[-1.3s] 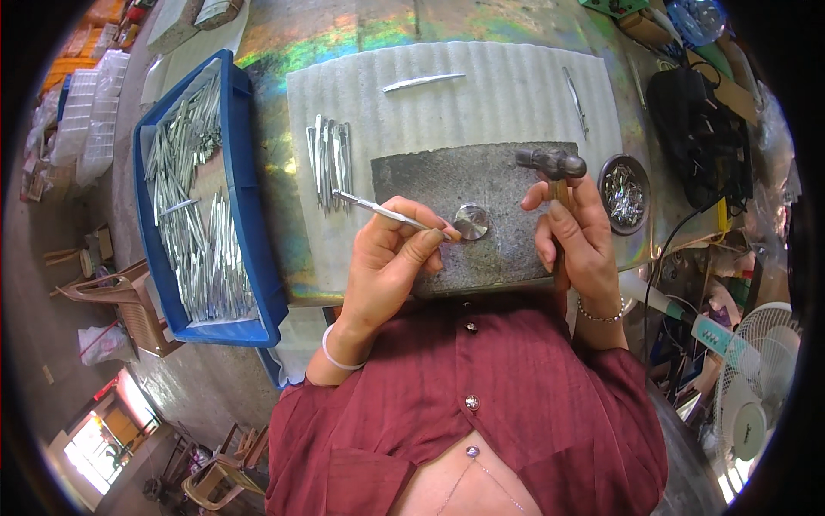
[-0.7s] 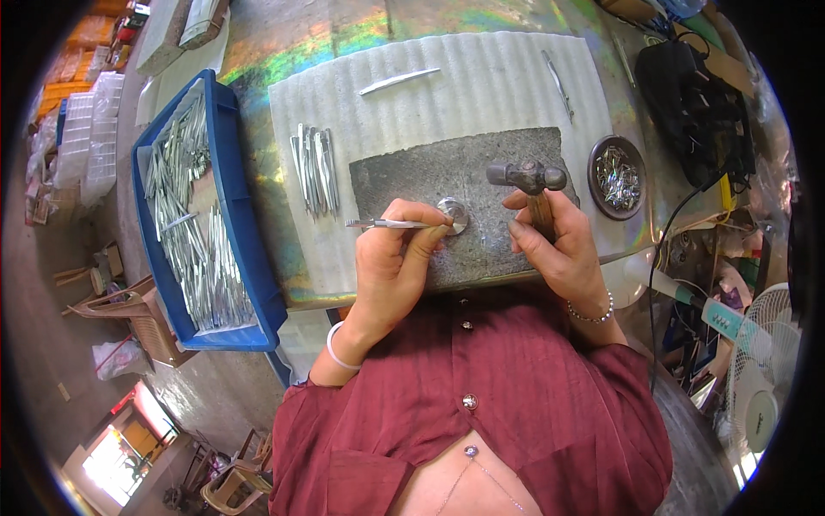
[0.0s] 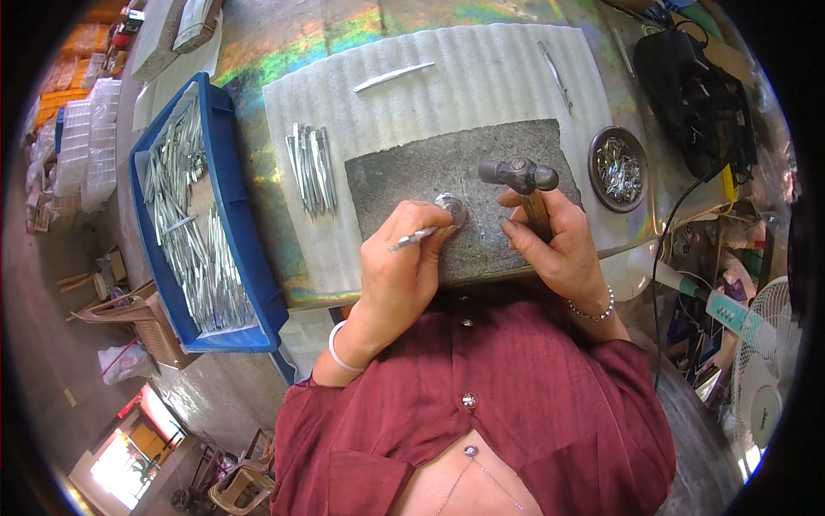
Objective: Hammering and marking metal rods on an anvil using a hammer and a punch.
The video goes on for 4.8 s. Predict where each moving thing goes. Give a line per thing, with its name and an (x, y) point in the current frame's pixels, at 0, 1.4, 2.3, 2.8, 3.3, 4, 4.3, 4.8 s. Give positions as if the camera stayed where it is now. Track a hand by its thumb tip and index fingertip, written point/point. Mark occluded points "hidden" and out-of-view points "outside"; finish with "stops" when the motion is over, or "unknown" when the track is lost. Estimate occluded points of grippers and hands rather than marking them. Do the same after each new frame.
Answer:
ball-peen hammer with wooden handle: (527, 192) (493, 314) (418, 337) (467, 367) hidden (575, 440) (503, 183) (472, 181)
silver metal rod: (415, 237) (471, 239) (474, 236) (470, 235) (479, 236) (457, 221) (342, 199) (377, 183)
left hand: (442, 226)/(443, 219) (440, 233)/(459, 228) (450, 239)/(463, 223) (448, 233)/(456, 226) (455, 237)/(461, 230) (446, 232)/(455, 221) (356, 201)/(390, 207) (407, 205)/(422, 212)
right hand: (510, 228)/(507, 196) (567, 292)/(567, 233) (530, 300)/(529, 248) (557, 324)/(549, 281) (592, 350)/(593, 307) (611, 346)/(626, 295) (560, 209)/(550, 157) (533, 221)/(521, 180)

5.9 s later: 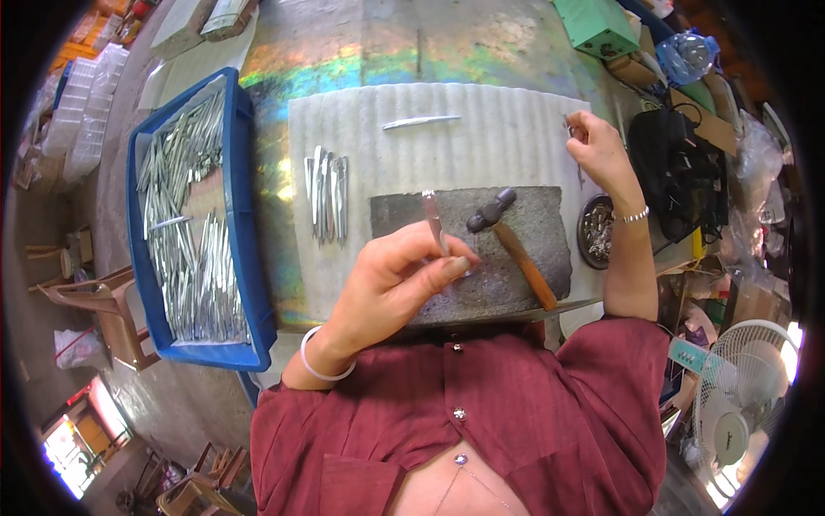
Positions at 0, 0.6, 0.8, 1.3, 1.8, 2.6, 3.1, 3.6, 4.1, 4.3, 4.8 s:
silver metal rod: (436, 226) (478, 256) (477, 274) (458, 295) (464, 306) (473, 305) (480, 315) (497, 303) (484, 277) (477, 275) (460, 304)
slim metal tool with pointed tip: (574, 144) (522, 309) (510, 299) (491, 292) (496, 301) (465, 317) (469, 329) (486, 318) (480, 289) (477, 286) (462, 304)
left hand: (460, 266)/(468, 255) (468, 290)/(483, 266) (469, 289)/(477, 270) (477, 301)/(480, 282) (482, 313)/(488, 292) (487, 283)/(476, 282) (470, 294)/(458, 276) (446, 362)/(466, 342) (486, 292)/(495, 281) (483, 287)/(487, 286) (467, 305)/(469, 316)
right hand: (579, 139)/(575, 124) (513, 289)/(503, 284) (501, 296)/(491, 287) (492, 292)/(499, 274) (492, 303)/(504, 284) (484, 236)/(492, 255) (498, 240)/(504, 257) (520, 235)/(516, 243) (501, 208)/(510, 229) (488, 206)/(499, 225) (465, 234)/(475, 251)

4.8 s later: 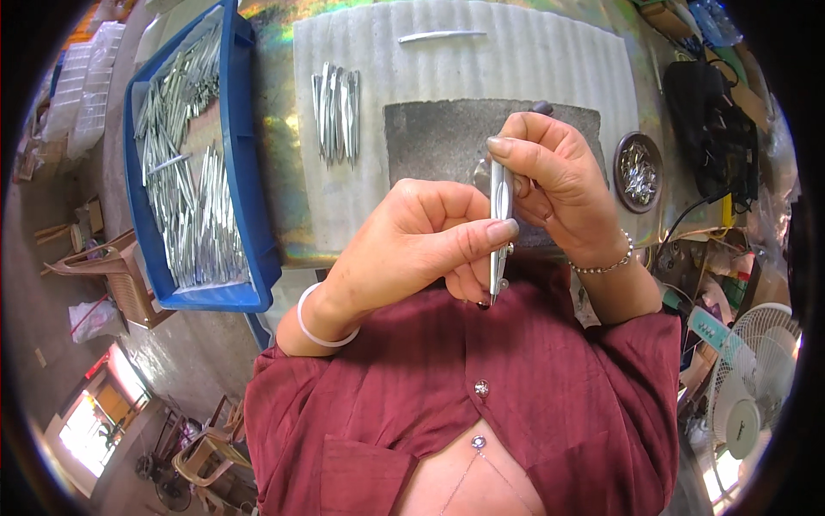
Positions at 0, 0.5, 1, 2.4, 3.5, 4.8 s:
silver metal rod: (496, 226) (484, 234) (496, 226) (534, 221) (487, 166) (486, 201)
slim metal tool with pointed tip: (505, 215) (496, 224) (506, 217) (538, 214) (609, 71) (609, 71)
left hand: (505, 227)/(506, 242) (485, 230)/(495, 246) (494, 211)/(508, 235) (546, 213)/(540, 232) (478, 161)/(486, 158) (489, 224)/(486, 213)
right hand: (503, 142)/(513, 164) (481, 151)/(495, 174) (490, 142)/(505, 166) (540, 140)/(550, 166) (523, 196)/(522, 161) (483, 159)/(476, 168)

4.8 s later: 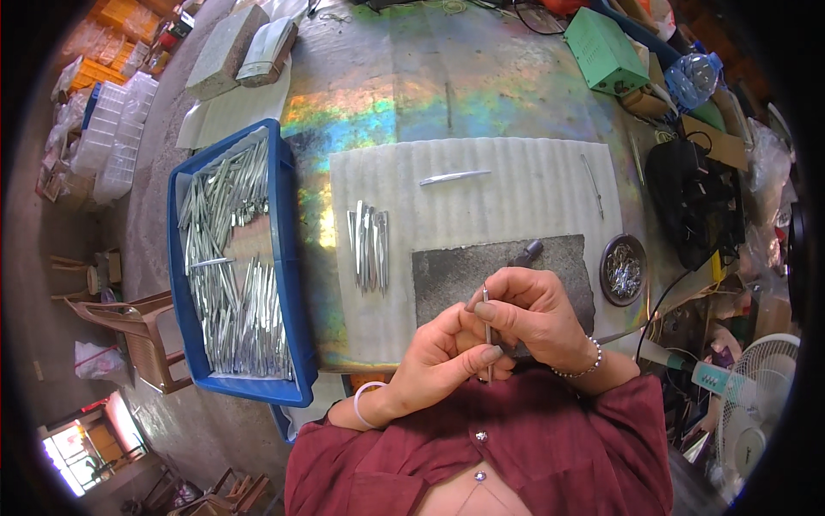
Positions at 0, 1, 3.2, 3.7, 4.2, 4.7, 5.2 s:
silver metal rod: (489, 333) (496, 345) (359, 232) hidden hidden hidden hidden
left hand: (491, 348)/(489, 338) (507, 364)/(502, 330) (367, 223)/(355, 216) (382, 403)/(378, 400) (394, 400)/(385, 394) (402, 407)/(391, 399) (397, 401)/(386, 399)
right hand: (486, 306)/(481, 311) (499, 311)/(481, 317) (466, 381)/(456, 359) (442, 402)/(429, 385) (445, 413)/(432, 397) (449, 410)/(435, 397) (452, 405)/(438, 393)

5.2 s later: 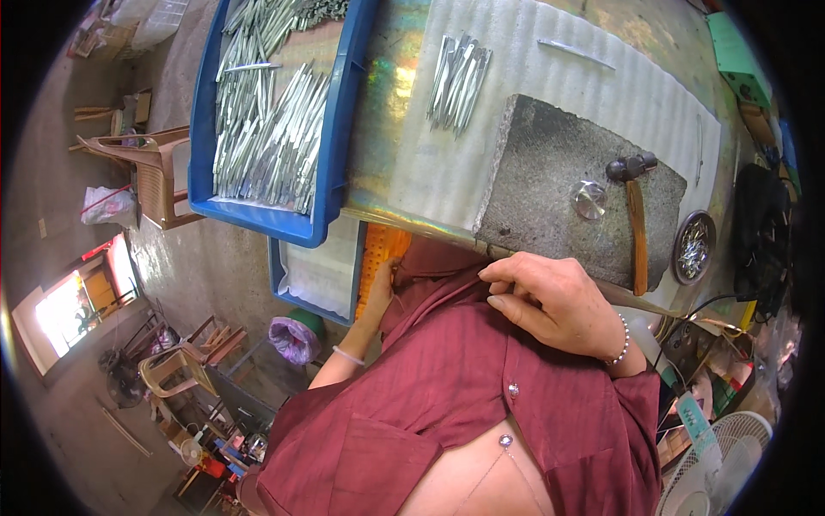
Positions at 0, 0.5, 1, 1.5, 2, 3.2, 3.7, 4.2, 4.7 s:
ball-peen hammer with wooden handle: (635, 209) (635, 209) (632, 195) (715, 246) (707, 234) (690, 224) (684, 222) (658, 211) (635, 214)
silver metal rod: (576, 53) (576, 53) (574, 54) (570, 79) (525, 164) (585, 175) (584, 178) (532, 149) (537, 170)
small metal pin: hidden hidden hidden hidden hidden (626, 239) (624, 220) (579, 195) (585, 208)
left hand: (409, 280)/(397, 274) (443, 236)/(448, 218) (561, 57)/(552, 44) (552, 80)/(552, 69) (539, 178)/(542, 156) (590, 183)/(608, 188) (592, 182)/(607, 190) (547, 161)/(557, 164) (575, 201)/(583, 198)
right hand: (499, 301)/(490, 278) (611, 268)/(620, 241) (638, 243)/(657, 210) (700, 256)/(708, 250) (699, 247)/(702, 248) (631, 243)/(637, 240) (628, 228)/(640, 226) (619, 232)/(636, 206) (612, 237)/(619, 219)

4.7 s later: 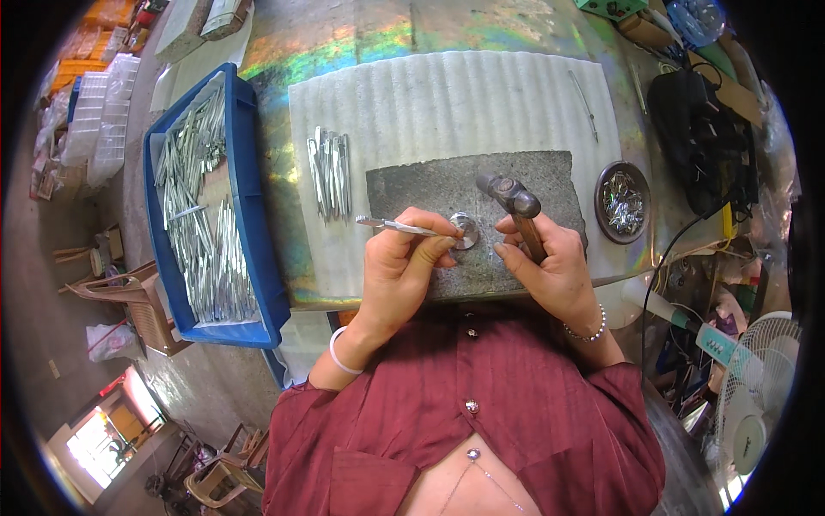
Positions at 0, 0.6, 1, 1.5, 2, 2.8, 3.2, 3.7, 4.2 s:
ball-peen hammer with wooden handle: (520, 217) (518, 215) (519, 211) (516, 311) (499, 272) (530, 308) (528, 297) (617, 320) (515, 209)
silver metal rod: (405, 228) (413, 238) (422, 242) hidden hidden (479, 256) (478, 253) (469, 243) (366, 197)
left hand: (447, 239)/(453, 232) (452, 241)/(455, 238) (452, 242)/(456, 236) (468, 264)/(471, 247) (469, 262)/(475, 251) (459, 253)/(470, 246) (462, 251)/(470, 242) (462, 243)/(472, 243) (384, 202)/(417, 220)
right hand: (503, 249)/(508, 229) (504, 249)/(507, 230) (504, 247)/(508, 226) (486, 295)/(487, 285) (500, 295)/(499, 257) (566, 337)/(556, 299) (563, 343)/(557, 295) (608, 354)/(621, 311) (545, 249)/(535, 207)

